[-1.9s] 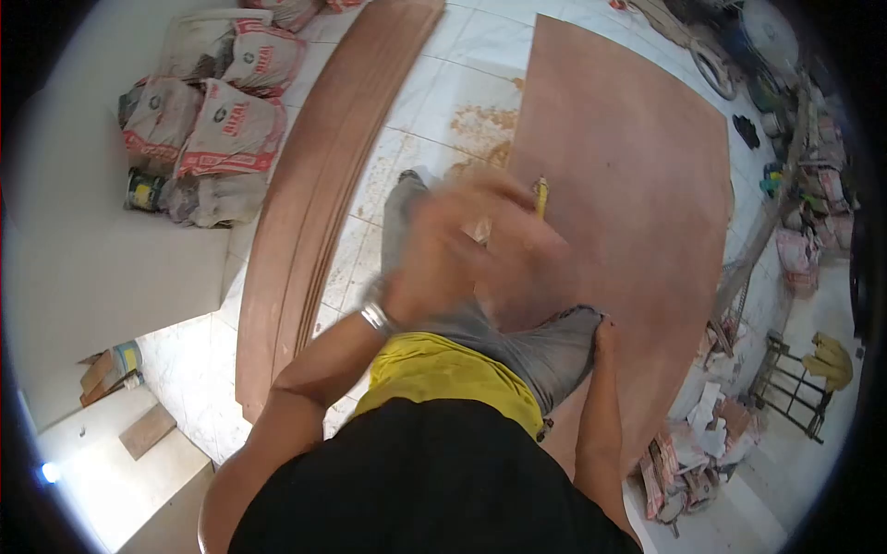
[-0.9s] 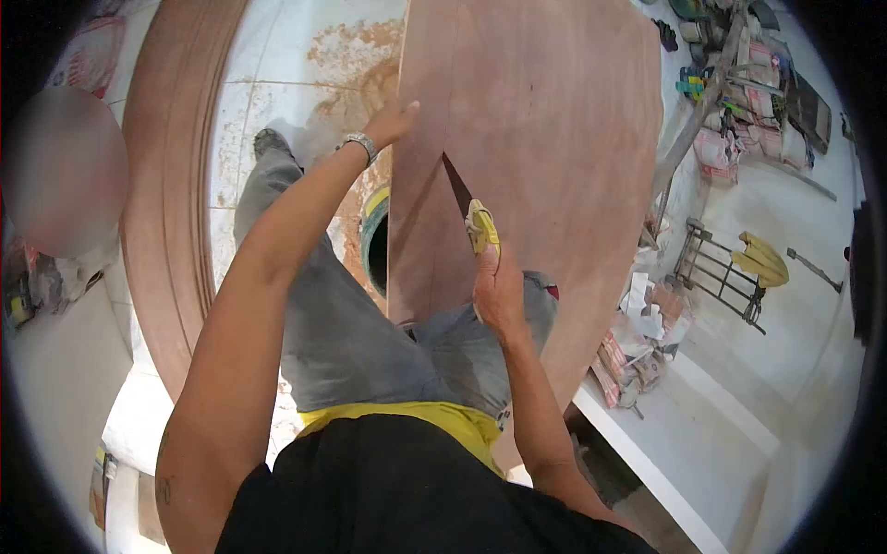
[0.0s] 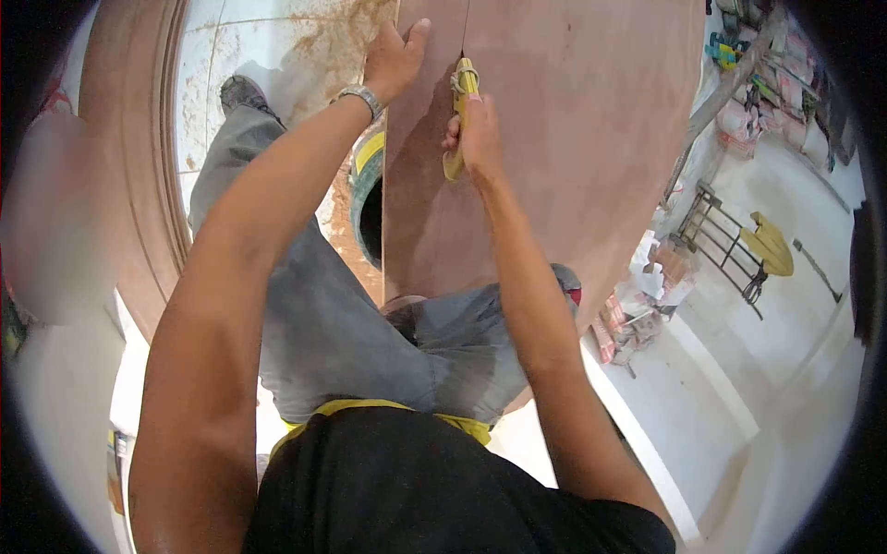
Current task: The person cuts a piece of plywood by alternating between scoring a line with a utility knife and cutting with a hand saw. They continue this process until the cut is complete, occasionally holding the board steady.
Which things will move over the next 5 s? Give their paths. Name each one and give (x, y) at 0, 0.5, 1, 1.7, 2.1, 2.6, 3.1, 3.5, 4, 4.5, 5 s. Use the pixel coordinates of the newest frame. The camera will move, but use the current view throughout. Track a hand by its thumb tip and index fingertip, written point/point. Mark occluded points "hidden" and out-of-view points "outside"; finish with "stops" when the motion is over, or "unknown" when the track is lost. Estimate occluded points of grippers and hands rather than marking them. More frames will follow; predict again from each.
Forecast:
hand saw with yellow handle: (463, 90) (463, 112) (462, 103) (461, 106) (499, 239) (472, 166) (475, 160) (455, 105) (455, 117) (455, 81) (450, 113)
left hand: (426, 25)/(397, 27) (431, 27)/(401, 29) (437, 31)/(403, 40) (431, 24)/(400, 28) (429, 26)/(394, 29) (433, 24)/(397, 22) (431, 22)/(398, 18) (430, 20)/(394, 23) (425, 17)/outside (436, 23)/(402, 25) (435, 34)/(400, 40)
right hand: (475, 98)/(460, 110) (474, 131)/(469, 139) (473, 135)/(466, 145) (469, 139)/(460, 151) (507, 296)/(506, 283) (488, 197)/(484, 203) (484, 202)/(482, 196) (469, 131)/(461, 147) (470, 150)/(461, 165) (466, 112)/(460, 128) (464, 154)/(458, 164)

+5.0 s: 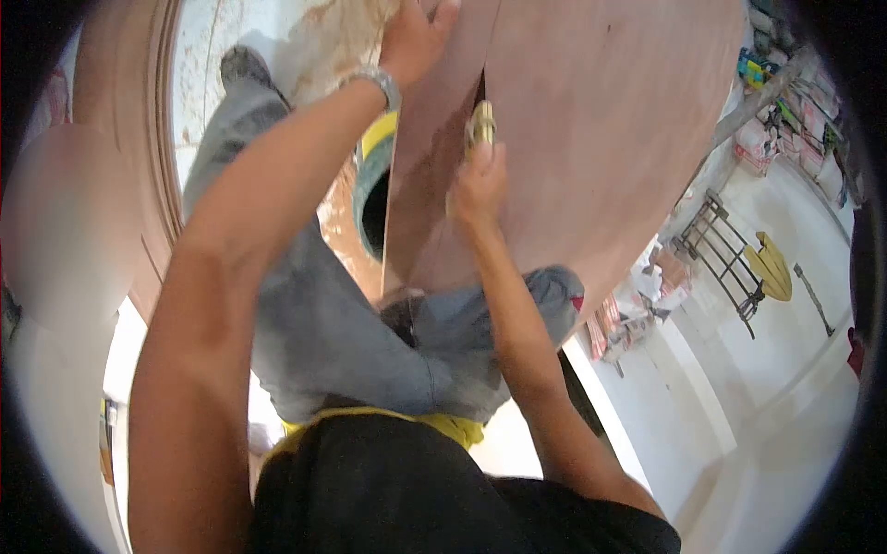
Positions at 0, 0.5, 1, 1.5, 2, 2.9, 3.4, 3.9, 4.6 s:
hand saw with yellow handle: (481, 122) (505, 263) (506, 276) (487, 151) (484, 136) (502, 264) (507, 277) (502, 254) (494, 239)
left hand: (464, 17)/(422, 18) (461, 6)/(418, 3) (461, 6)/(417, 4) (462, 5)/(421, 1) (452, 14)/(415, 2) outside (455, 1)/outside outside (461, 4)/(422, 0)
right hand: (482, 152)/(474, 161) (504, 303)/(501, 293) (502, 318)/(501, 289) (494, 182)/(488, 188) (483, 176)/(476, 176) (504, 323)/(506, 296) (504, 327)/(504, 297) (505, 307)/(505, 290) (496, 291)/(497, 264)

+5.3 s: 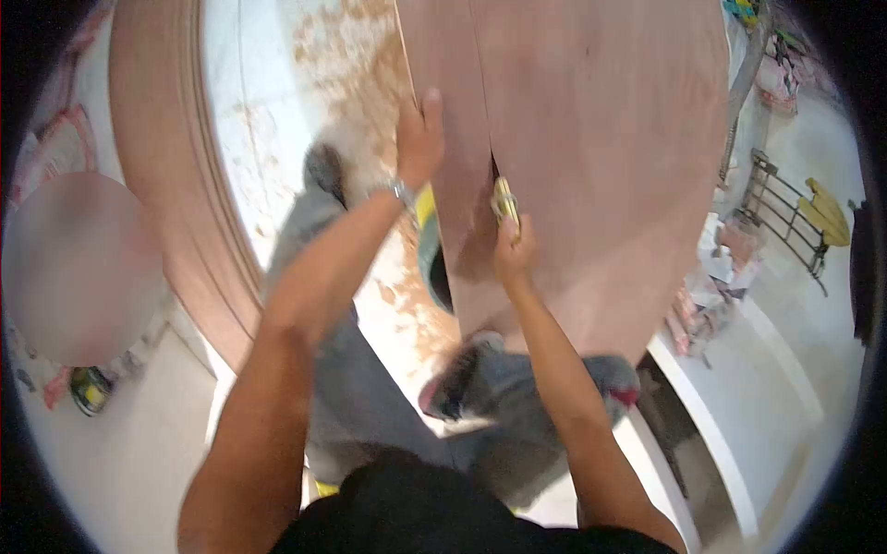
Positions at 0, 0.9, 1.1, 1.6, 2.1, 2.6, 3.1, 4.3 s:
hand saw with yellow handle: (504, 198) (522, 231) (522, 231) (522, 231) (522, 231) (522, 231) (522, 231) (574, 224)
large plywood sheet: (575, 159) (529, 251) (527, 264) (575, 214) (579, 154) (555, 146) (583, 174) (574, 147)
dark green bucket: (434, 256) (421, 274) (426, 280) (404, 249) (336, 77) (371, 3) stops
left hand: (438, 94)/(429, 104) (421, 164)/(429, 164) (435, 203)/(444, 187) (476, 210)/(478, 198) (483, 222)/(470, 188) (477, 207)/(465, 173) (476, 199)/(464, 178) (459, 191)/(443, 165)
right hand: (508, 222)/(508, 224) (429, 282)/(434, 278) (444, 297)/(442, 282) (401, 270)/(408, 266) (329, 153)/(338, 149) (390, 59)/(393, 61) (549, 319)/(566, 306) (610, 281)/(608, 285)

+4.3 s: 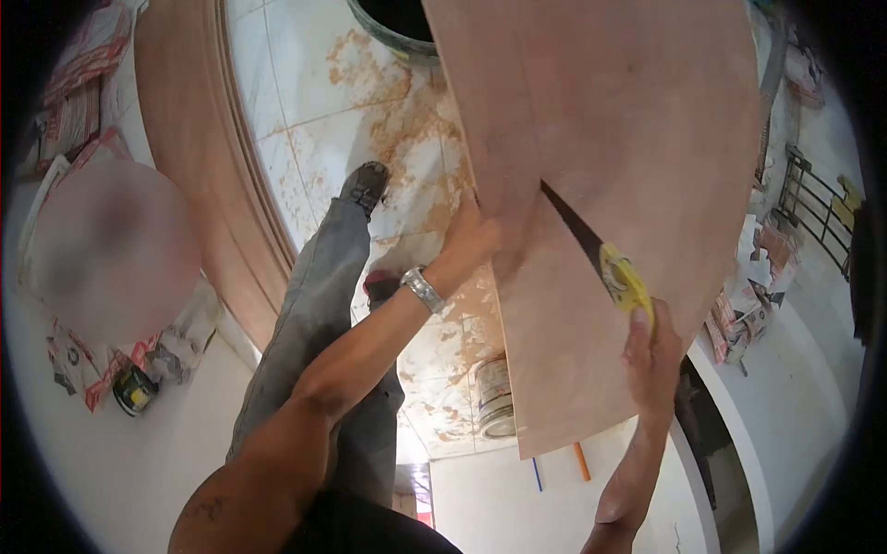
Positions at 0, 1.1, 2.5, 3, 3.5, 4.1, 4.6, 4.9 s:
hand saw with yellow handle: (607, 259) (580, 230) (555, 249) (549, 236) (543, 223) (543, 219) (557, 217) (565, 216)
large plywood sheet: (610, 173) (627, 138) (624, 265) (624, 273) (623, 280) (634, 272) (568, 344) (571, 323)
left hand: (502, 221)/(485, 193) (423, 31)/(458, 43) (495, 126)/(450, 126) unknown
right hand: (639, 312)/(638, 315) (584, 261)/(593, 269) (556, 275)/(558, 268) unknown

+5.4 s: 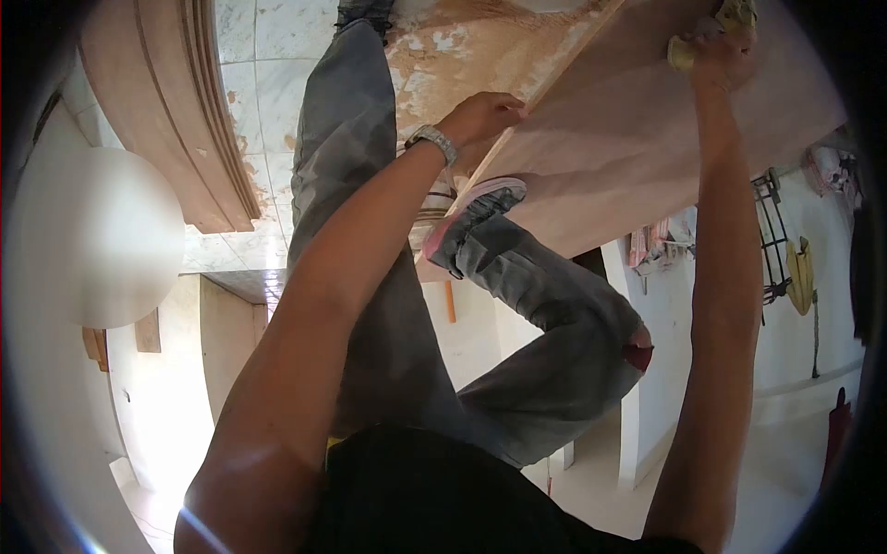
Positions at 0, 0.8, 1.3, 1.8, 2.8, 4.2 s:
hand saw with yellow handle: (723, 22) (758, 53) (752, 34) (736, 25) (730, 38) hidden
large plywood sheet: (644, 125) (741, 146) (719, 133) (738, 127) (743, 126) hidden
right hand: (731, 27)/(717, 19) (763, 80)/(733, 75) (748, 62)/(728, 47) (736, 45)/(714, 38) (727, 63)/(709, 57) unknown

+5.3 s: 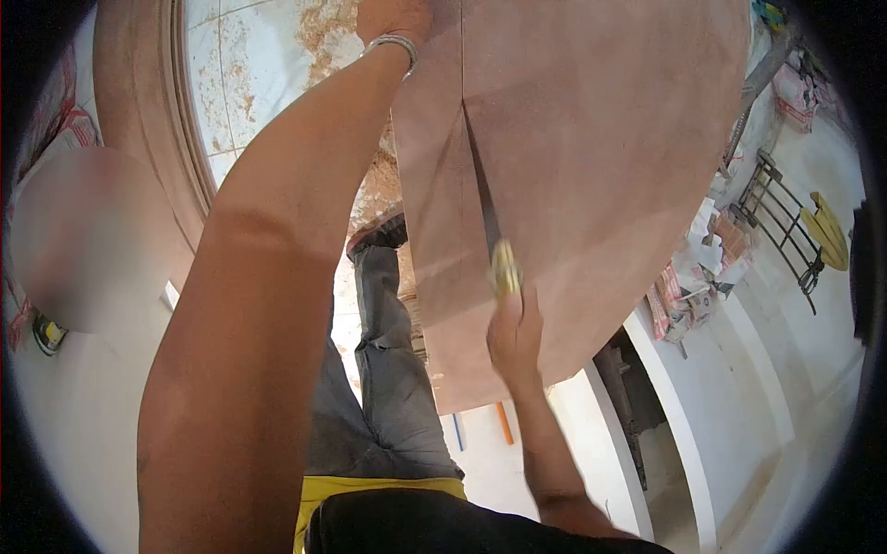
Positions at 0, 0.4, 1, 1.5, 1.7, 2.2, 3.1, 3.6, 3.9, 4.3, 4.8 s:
hand saw with yellow handle: (499, 249) (480, 152) (483, 172) (475, 113) (497, 261) (491, 229) (491, 194) (489, 220) (468, 95) (483, 164) (471, 121)
large plywood sheet: (568, 152) (571, 163) (570, 163) (570, 171) (566, 161) (565, 163) (563, 168) (563, 158) (567, 159) (567, 161) (563, 141)
right hand: (501, 261)/(503, 242) (488, 194)/(489, 185) (488, 208)/(487, 199) (478, 144)/(479, 146) (499, 266)/(498, 249) (495, 253)/(491, 242) (500, 231)/(499, 215) (492, 242)/(492, 232) (471, 104)/(470, 119) (493, 214)/(491, 208) (471, 147)/(472, 152)

